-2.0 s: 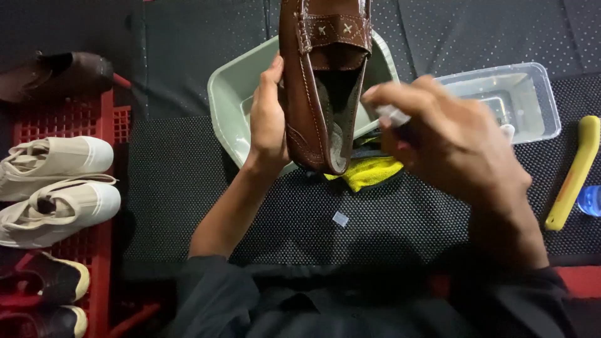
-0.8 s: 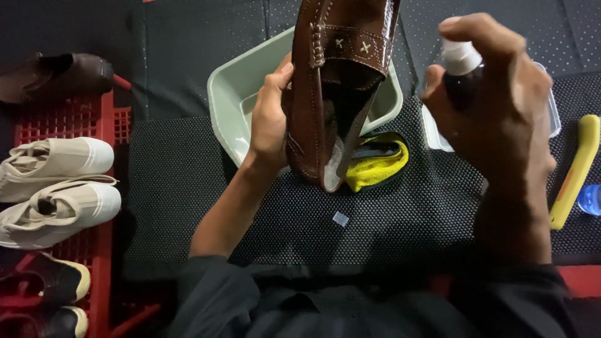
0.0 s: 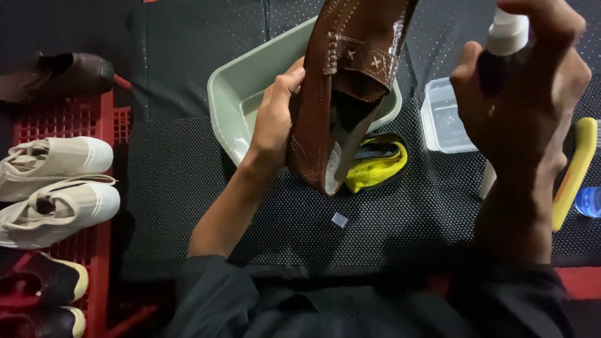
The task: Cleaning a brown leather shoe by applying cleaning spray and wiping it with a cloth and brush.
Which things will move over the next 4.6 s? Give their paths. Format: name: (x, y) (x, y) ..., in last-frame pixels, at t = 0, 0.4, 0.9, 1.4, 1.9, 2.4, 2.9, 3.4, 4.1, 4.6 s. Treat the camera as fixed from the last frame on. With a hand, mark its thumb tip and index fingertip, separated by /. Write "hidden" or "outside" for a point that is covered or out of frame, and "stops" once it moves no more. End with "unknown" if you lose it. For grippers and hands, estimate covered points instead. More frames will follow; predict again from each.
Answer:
brown leather loafer: (346, 86) (308, 81) (312, 93) (275, 79) (314, 81) (331, 80) (338, 82) (331, 64) (344, 52) (329, 79)
purple spray bottle: (501, 56) (487, 80) (474, 92) (483, 80) (487, 74) (489, 66) (460, 73) (478, 74) (447, 121) (470, 90)
left hand: (298, 70)/(332, 58) (258, 79)/(282, 41) (253, 83)/(284, 98) (225, 90)/(242, 64) (269, 57)/(306, 40) (303, 87)/(316, 42) (308, 94)/(325, 53) (303, 98)/(303, 42) (322, 111)/(303, 51) (301, 88)/(308, 46)
right hand: (472, 44)/(515, 14) (451, 64)/(503, 32) (436, 78)/(489, 50) (442, 69)/(498, 35) (449, 58)/(503, 30) (455, 49)/(502, 19) (425, 59)/(461, 36) (441, 59)/(490, 27) (415, 103)/(434, 101) (435, 67)/(479, 48)

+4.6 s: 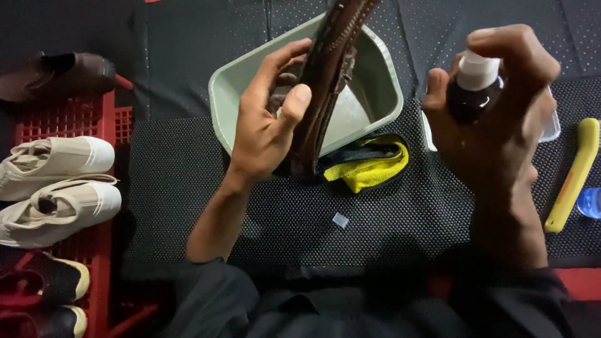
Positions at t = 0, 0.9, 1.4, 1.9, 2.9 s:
brown leather loafer: (331, 80) (276, 75) (261, 67) (277, 72) (284, 66)
purple spray bottle: (472, 90) (373, 157) (560, 59) (562, 56) hidden
left hand: (303, 89)/(309, 47) (227, 61)/(244, 57) (211, 56)/(237, 62) (241, 48)/(255, 65) (244, 52)/(264, 58)
right hand: (437, 67)/(481, 49) (382, 167)/(356, 136) (526, 42)/(529, 51) (572, 26)/(565, 24) unknown

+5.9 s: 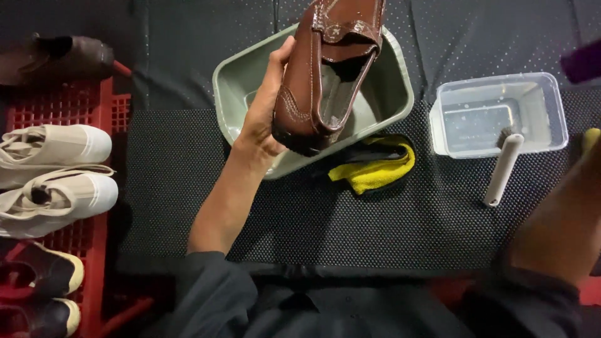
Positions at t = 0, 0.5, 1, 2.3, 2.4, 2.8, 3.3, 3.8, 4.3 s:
brown leather loafer: (329, 73) (331, 80) (335, 87) stops
purple spray bottle: hidden (468, 77) (436, 65) (448, 62) (467, 57) (533, 53) (507, 48) (512, 50) (512, 50)
left hand: (290, 42)/(319, 53) (291, 55)/(312, 45) (300, 52)/(333, 55) (307, 54)/(344, 58) (303, 52)/(338, 53) (303, 50)/(337, 59) (304, 52)/(335, 57) (304, 50)/(332, 59) (308, 53)/(335, 63)

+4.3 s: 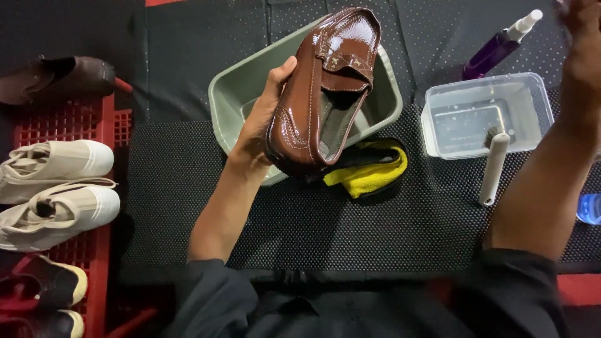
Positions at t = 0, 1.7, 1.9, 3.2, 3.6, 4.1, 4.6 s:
brown leather loafer: (323, 92) (254, 64) (244, 61) (131, 80) (136, 82) (132, 67) (149, 63)
brown leather loafer: (56, 80) (56, 80) (56, 80) (56, 80) (56, 80) (41, 87) (24, 95)
left hand: (291, 61)/(320, 70) (194, 33)/(230, 27) (172, 43)/(208, 30) (114, 107)/(129, 82) (114, 104)/(127, 80) (115, 86)/(120, 88) (91, 81)/(84, 67)
right hand: (583, 6)/outside (523, 15)/(549, 8) unknown

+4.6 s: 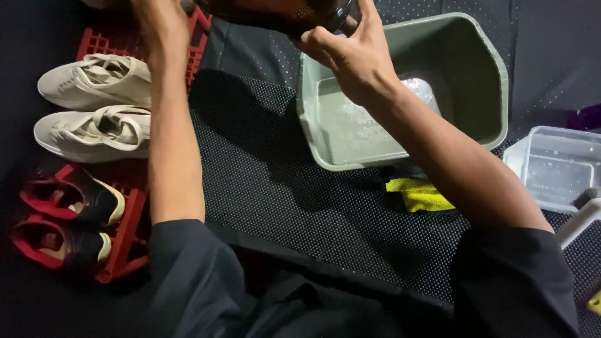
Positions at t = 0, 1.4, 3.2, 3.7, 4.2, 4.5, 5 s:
brown leather loafer: (277, 14) (153, 43) stops
brown leather loafer: (108, 4) hidden outside (599, 58) (532, 58) (493, 55) (508, 61)
purple spray bottle: outside outside outside outside outside (489, 186) (447, 209)
small clear bottle cap: outside outside outside outside (574, 146) (498, 179) (445, 200)
left hand: (179, 10)/outside (65, 8)/outside (448, 16)/(488, 55) (416, 24)/(468, 53) (393, 23)/(450, 55) (376, 18)/(435, 33) (397, 22)/(442, 39)
right hand: (309, 35)/outside (184, 71)/(210, 49) (506, 77)/(521, 44) outside outside (484, 191)/(479, 194) (442, 212)/(452, 201)

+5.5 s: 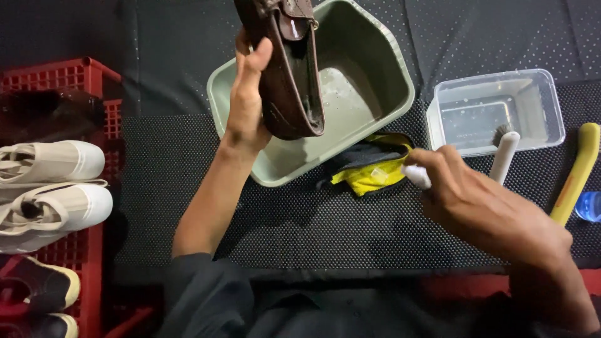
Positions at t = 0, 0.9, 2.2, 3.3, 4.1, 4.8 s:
brown leather loafer: (285, 64) (294, 71) (291, 73) (312, 86) (331, 104) (312, 89)
purple spray bottle: (420, 180) (405, 185) (418, 211) stops
yellow and grey cloth: (372, 166) (372, 166) (374, 167) (349, 128) (396, 80) (410, 151)
left hand: (268, 46)/(271, 19) (258, 53)/(323, 43) (256, 50)/(322, 50) (285, 82)/(347, 74) (327, 99)/(355, 114) (253, 53)/(352, 65)
right hand: (434, 194)/(413, 171) (403, 210)/(380, 173) (404, 156)/(405, 154) (340, 204)/(332, 117) (407, 46)/outside (438, 146)/(424, 108)

